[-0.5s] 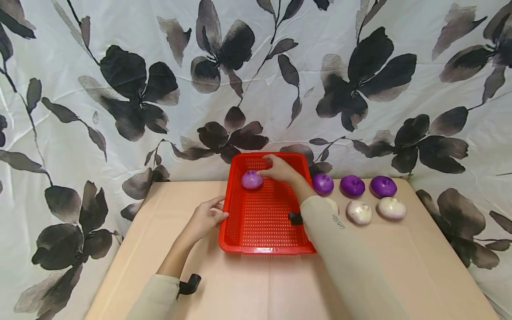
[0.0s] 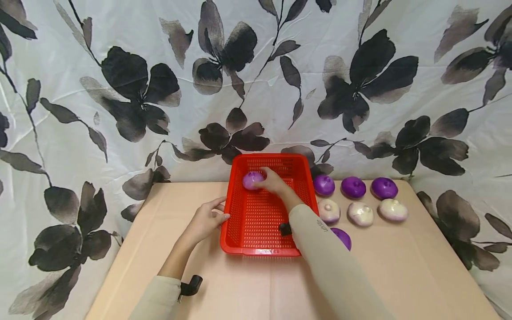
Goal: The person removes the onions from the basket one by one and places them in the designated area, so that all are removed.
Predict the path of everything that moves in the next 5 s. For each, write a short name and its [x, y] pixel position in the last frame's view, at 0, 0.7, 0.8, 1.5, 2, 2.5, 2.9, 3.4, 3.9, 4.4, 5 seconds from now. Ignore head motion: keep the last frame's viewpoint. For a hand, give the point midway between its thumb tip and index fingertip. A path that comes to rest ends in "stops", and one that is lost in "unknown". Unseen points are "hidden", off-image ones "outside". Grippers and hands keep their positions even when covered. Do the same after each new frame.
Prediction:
light purple onion: [253, 181] [252, 181] [252, 180] [257, 175] [265, 165] [295, 170] [332, 184] [359, 210] [369, 238] [373, 241] [373, 240]
right hand: [254, 177] [251, 178] [251, 178] [256, 173] [263, 164] [295, 168] [333, 183] [361, 211] [371, 237] [375, 240] [376, 240]

